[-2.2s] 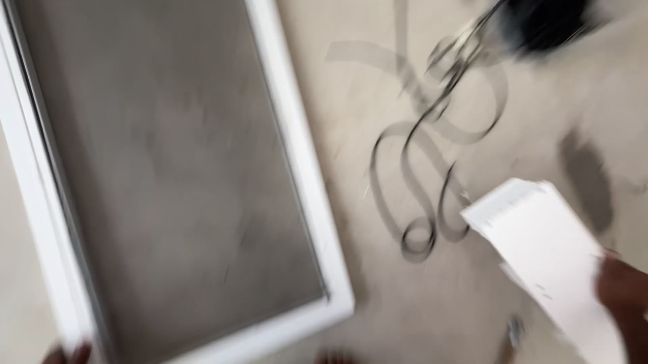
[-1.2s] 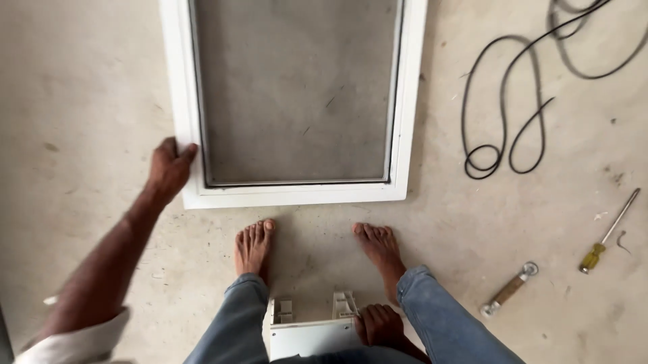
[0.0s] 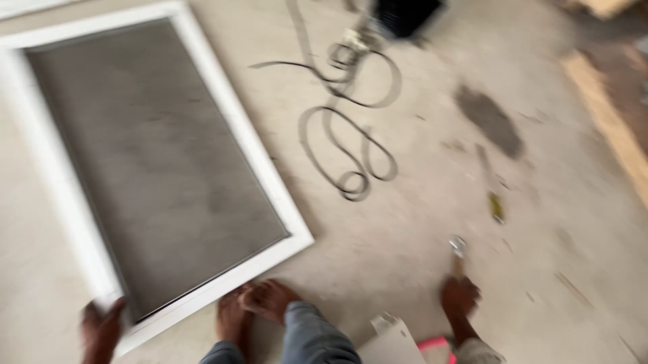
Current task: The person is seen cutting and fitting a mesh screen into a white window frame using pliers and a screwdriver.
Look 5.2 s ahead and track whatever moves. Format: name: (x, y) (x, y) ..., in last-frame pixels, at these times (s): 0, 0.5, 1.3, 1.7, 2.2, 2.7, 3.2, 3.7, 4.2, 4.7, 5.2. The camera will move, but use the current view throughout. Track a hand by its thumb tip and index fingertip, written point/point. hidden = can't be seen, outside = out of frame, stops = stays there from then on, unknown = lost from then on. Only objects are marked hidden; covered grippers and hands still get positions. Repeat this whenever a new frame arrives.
white window frame with mesh screen: (152, 162) (162, 169) (147, 163) (157, 166) (155, 164) (154, 162) (151, 160) (148, 151) (188, 154) (195, 159) (202, 160)
pink-handled cutting pliers: (435, 346) hidden hidden (421, 257) (356, 215) (365, 217) (381, 188) (401, 151) (337, 225) (331, 275) (311, 298)
left hand: (126, 303)/(105, 297) (111, 307)/(93, 308) (107, 302)/(92, 303) (106, 304)/(87, 305) (110, 306)/(91, 309) (116, 310)/(101, 323) (123, 328)/(124, 322) (187, 333)/(177, 303) (220, 316)/(199, 296) (224, 303)/(212, 295) (220, 304)/(217, 296)
right hand: (368, 266)/(380, 248) (256, 313)/(238, 299) (368, 329)/(368, 310) (407, 264)/(416, 256) (340, 231)/(357, 199) (358, 223)/(364, 204) (276, 292)/(268, 277) (387, 153)/(360, 157) (289, 219)/(258, 234) (278, 299)/(271, 276) (277, 330)/(259, 279)

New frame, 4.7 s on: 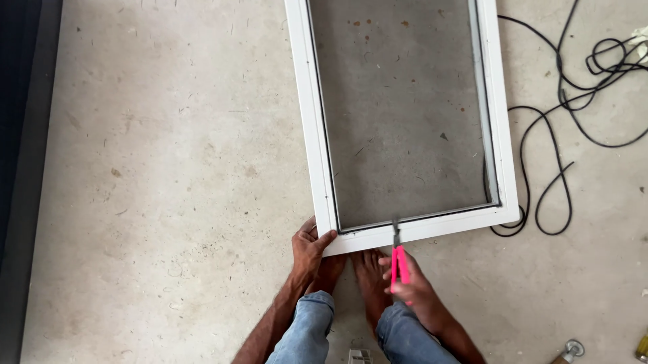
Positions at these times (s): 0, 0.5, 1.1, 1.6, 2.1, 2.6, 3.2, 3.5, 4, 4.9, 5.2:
white window frame with mesh screen: (400, 86) (402, 90) (405, 93) (401, 90) (409, 91) (410, 94) (408, 92) stops
pink-handled cutting pliers: (399, 257) (365, 257) (359, 257) (360, 257) (363, 260) (364, 260) (361, 259) (362, 260) (361, 257) (360, 250) (362, 251)
left hand: (335, 233)/(325, 216) (330, 230)/(326, 219) (334, 230)/(327, 218) (333, 231)/(327, 218) (335, 233)/(330, 219) (340, 231)/(332, 227) stops
right hand: (405, 283)/(394, 247) (372, 295)/(382, 240) (368, 288)/(375, 247) (369, 284)/(374, 249) (369, 288)/(378, 249) (370, 288)/(379, 248) (369, 287)/(378, 250) (368, 287)/(378, 248) (366, 285)/(379, 245) (365, 277)/(378, 240) (367, 275)/(376, 244)

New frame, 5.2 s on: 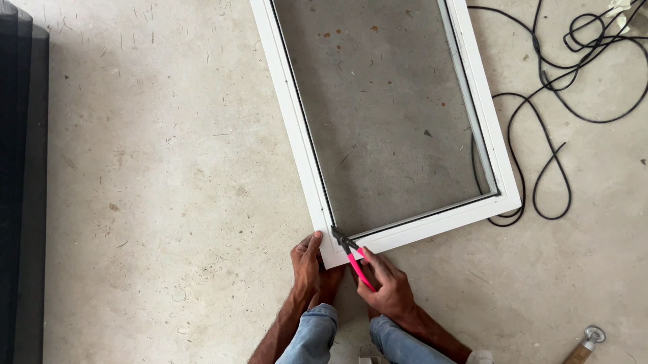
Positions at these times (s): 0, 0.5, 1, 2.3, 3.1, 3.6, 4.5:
white window frame with mesh screen: (381, 89) (373, 95) (378, 97) (377, 97) (377, 95) (370, 82) (380, 63)
pink-handled cutting pliers: (353, 256) (397, 220) (378, 253) (375, 253) (369, 250) (435, 249) (480, 209)
left hand: (318, 236)/(325, 233) (322, 240)/(321, 234) (320, 238)/(319, 231) (318, 238)/(316, 232) (319, 237)/(316, 231) (327, 226)/(323, 225) (328, 250)/(323, 245)
right hand: (361, 279)/(366, 247) (384, 250)/(400, 215) (398, 276)/(391, 234) (394, 272)/(384, 235) (386, 261)/(375, 242) (427, 257)/(428, 237) (489, 247)/(459, 187)

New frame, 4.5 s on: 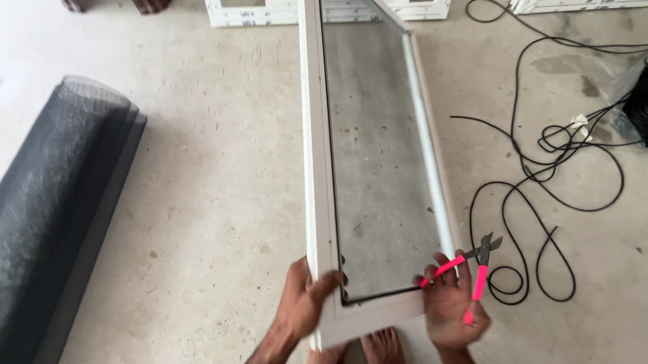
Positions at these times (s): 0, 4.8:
pink-handled cutting pliers: (468, 269) (262, 318)
right hand: (476, 301)/(451, 252) outside/(273, 303)

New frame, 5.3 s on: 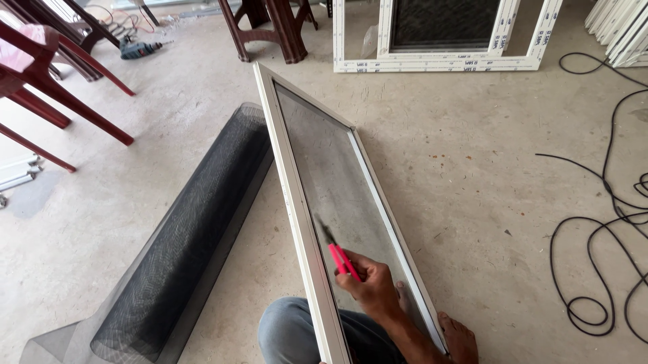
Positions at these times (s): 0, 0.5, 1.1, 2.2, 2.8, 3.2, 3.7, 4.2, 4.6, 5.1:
white window frame with mesh screen: hidden hidden (338, 220) (323, 156) (251, 154) (255, 181) (275, 177) (320, 183) stops
pink-handled cutting pliers: (338, 253) (474, 193) outside (477, 330) (471, 237) (388, 241) (412, 251) (445, 282) (443, 284) (440, 285)
right hand: (343, 277)/(340, 252) (474, 208)/(465, 208) outside (493, 359)/(476, 326) (480, 277)/(471, 229) (417, 262)/(392, 219) (420, 279)/(418, 243) (438, 308)/(459, 283) (435, 307)/(458, 285) (435, 305)/(449, 283)

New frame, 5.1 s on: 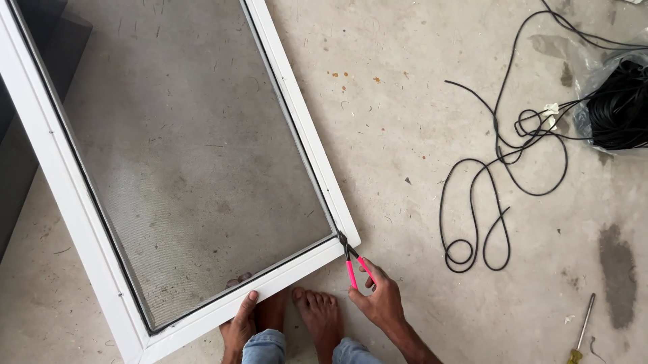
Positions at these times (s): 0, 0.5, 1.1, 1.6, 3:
white window frame with mesh screen: (180, 131) (175, 133) (171, 140) (167, 144) (170, 150)
pink-handled cutting pliers: (354, 262) (357, 259) (346, 247) (346, 247) (314, 173)
right hand: (351, 290)/(364, 257) (356, 283)/(363, 257) (349, 274)/(362, 243) (347, 273)/(361, 243) (312, 200)/(330, 169)

